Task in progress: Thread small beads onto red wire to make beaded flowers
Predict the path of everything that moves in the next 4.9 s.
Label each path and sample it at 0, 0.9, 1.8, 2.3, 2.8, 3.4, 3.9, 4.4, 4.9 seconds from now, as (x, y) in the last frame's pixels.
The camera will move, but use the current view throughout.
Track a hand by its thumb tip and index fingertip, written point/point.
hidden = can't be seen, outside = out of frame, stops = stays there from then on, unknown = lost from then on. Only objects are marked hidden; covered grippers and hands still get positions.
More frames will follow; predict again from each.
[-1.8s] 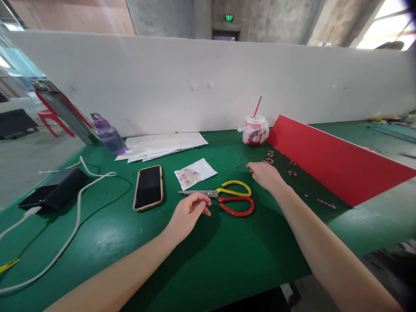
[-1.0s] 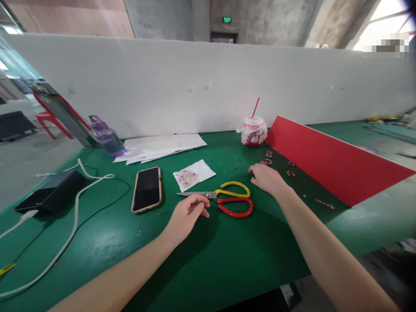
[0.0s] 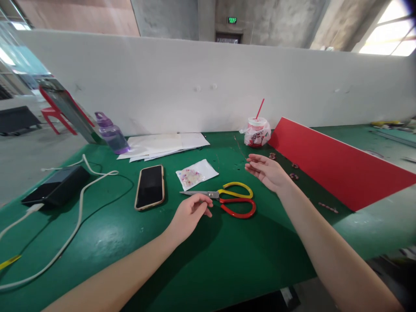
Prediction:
long red wire: (244, 159) (237, 189) (214, 168) (215, 184) (209, 201) (220, 200) (222, 203) (196, 187) (191, 178)
left hand: (207, 202)/(211, 204) (207, 201)/(211, 203) (214, 206)/(218, 203) (213, 205)/(218, 200) (211, 202)/(218, 205) (214, 206)/(221, 207) (216, 210)/(223, 212) (199, 191)/(207, 191) (191, 186)/(195, 187)
right hand: (251, 163)/(251, 157) (241, 168)/(238, 161) (223, 196)/(208, 180) (222, 204)/(206, 183) (231, 174)/(219, 176) (242, 164)/(238, 178) (249, 160)/(247, 173) (253, 160)/(240, 153) (234, 172)/(230, 175)

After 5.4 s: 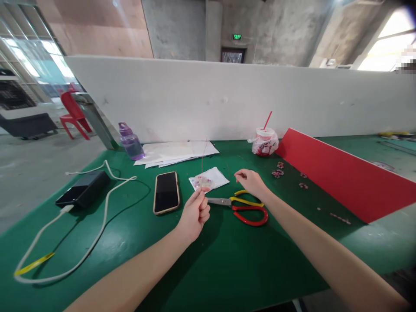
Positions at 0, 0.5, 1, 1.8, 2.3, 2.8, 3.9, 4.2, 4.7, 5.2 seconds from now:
long red wire: (202, 173) (199, 176) (197, 180) (212, 183) (216, 182) (223, 178) (219, 180) (210, 173) (226, 173) (209, 173)
short red wire: (227, 169) (226, 170) (230, 160) (218, 227) (220, 182) (231, 173) (230, 172) (227, 173) (233, 170) (234, 175)
left hand: (207, 191)/(207, 191) (204, 191)/(206, 196) (204, 191)/(207, 196) (213, 195)/(217, 195) (215, 197)/(218, 207) (218, 198)/(220, 206) (215, 197)/(218, 205) (211, 194)/(216, 200) (217, 198)/(220, 202) (214, 198)/(208, 212)
right hand: (238, 176)/(235, 177) (228, 168)/(231, 168) (227, 165)/(227, 172) (212, 206)/(214, 214) (223, 188)/(218, 184) (223, 189)/(221, 190) (219, 194)/(218, 201) (227, 190)/(231, 192) (227, 195)/(222, 194) (223, 201)/(218, 202)

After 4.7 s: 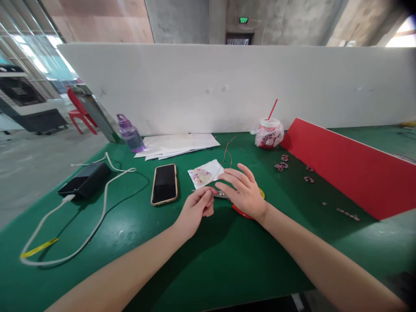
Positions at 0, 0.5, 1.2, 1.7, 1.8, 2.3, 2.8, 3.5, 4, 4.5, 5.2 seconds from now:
long red wire: (223, 165) (205, 164) (203, 163) (205, 163) (210, 163) (206, 162) (215, 171) (214, 174) (194, 152) (181, 154) (227, 167)
short red wire: (230, 161) (231, 166) (234, 174) (232, 176) (232, 176) hidden hidden hidden (233, 175) hidden hidden
left hand: (213, 190)/(216, 194) (210, 190)/(203, 204) (208, 188)/(202, 202) (210, 188)/(203, 203) (210, 188)/(205, 203) (209, 189)/(206, 202) (214, 198)/(213, 209) (217, 202)/(218, 216) (218, 201)/(220, 215) (210, 192)/(213, 203) (215, 198)/(218, 203)
right hand: (223, 188)/(218, 186) (219, 194)/(214, 195) (217, 199)/(210, 196) (216, 199)/(209, 198) (217, 199)/(209, 198) (217, 196)/(212, 195) (218, 196)/(216, 198) (218, 200)/(215, 200) (220, 201)/(222, 206) (221, 197)/(216, 196) (219, 199)/(215, 200)

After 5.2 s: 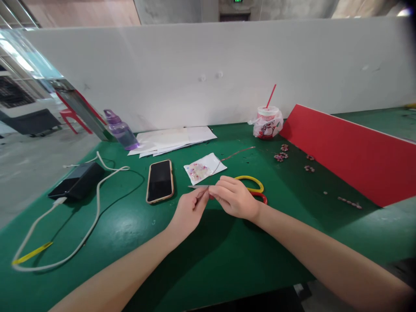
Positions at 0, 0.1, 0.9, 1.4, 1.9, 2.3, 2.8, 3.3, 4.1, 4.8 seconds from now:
long red wire: (222, 160) (228, 161) (180, 167) (151, 156) (195, 145) (203, 151) (200, 153) (209, 160) (200, 165) (215, 159)
left hand: (210, 194)/(214, 199) (210, 195)/(214, 198) (204, 188)/(207, 197) (205, 187)/(197, 203) (207, 184)/(209, 196) (207, 183)/(206, 198) (203, 184)/(202, 195) (201, 185)/(202, 193) (203, 189)/(203, 194) (206, 188)/(208, 194)
right hand: (214, 195)/(210, 197) (213, 196)/(209, 197) (215, 194)/(221, 200) (216, 189)/(237, 193) (221, 177)/(239, 185) (227, 179)/(240, 184) (225, 174)/(238, 182) (232, 166)/(239, 172) (216, 187)/(213, 189) (213, 188)/(208, 190)

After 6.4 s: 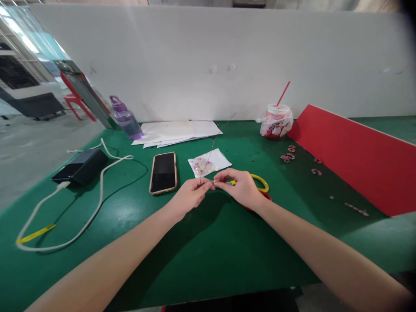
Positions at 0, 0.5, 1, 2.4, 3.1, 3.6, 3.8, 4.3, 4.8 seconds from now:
scissors with red and yellow handles: (232, 185) (232, 185) (232, 185) (232, 185) (232, 185) (232, 185) (232, 185) (233, 188) (261, 163)
long red wire: (212, 151) (199, 146) (194, 142) (207, 148) (219, 152) hidden hidden hidden hidden
left hand: (212, 182)/(213, 190) (212, 181)/(213, 187) (212, 181)/(212, 182) (209, 179)/(214, 183) (202, 170)/(207, 173) (200, 183)/(204, 171) (207, 244)/(219, 221) (193, 273)/(202, 241) (196, 287)/(200, 250)
right hand: (217, 184)/(216, 181) (217, 183)/(217, 181) (218, 183)/(216, 185) (220, 182)/(220, 184) (239, 173)/(235, 176) (224, 225)/(219, 217) (242, 196)/(236, 190) (260, 201)/(252, 193) (270, 185)/(268, 180)

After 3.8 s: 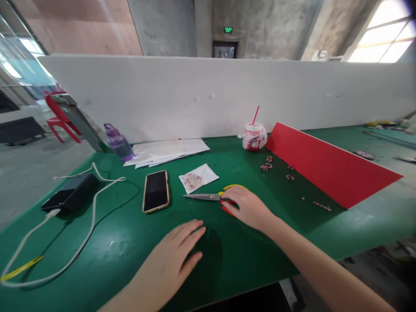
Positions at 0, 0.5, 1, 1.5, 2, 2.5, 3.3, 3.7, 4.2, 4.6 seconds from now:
scissors with red and yellow handles: (220, 198) (220, 198) (239, 174) (240, 176) (219, 186) (217, 186) (226, 179) (239, 175) (240, 174) (260, 167)
left hand: (197, 251)/(207, 229) (186, 281)/(193, 249) (190, 294)/(191, 258) (224, 262)/(221, 235) (212, 235)/(214, 225) (200, 229)/(200, 235) (198, 231)/(208, 223) (214, 255)/(211, 226) (221, 250)/(235, 228) (221, 249)/(229, 228)
right hand: (225, 204)/(221, 200) (243, 208)/(237, 202) (247, 192)/(246, 189) (227, 190)/(236, 196) (208, 197)/(223, 211) (208, 200)/(223, 209) (217, 194)/(229, 200) (230, 189)/(243, 196) (231, 187)/(244, 193) (243, 180)/(252, 189)

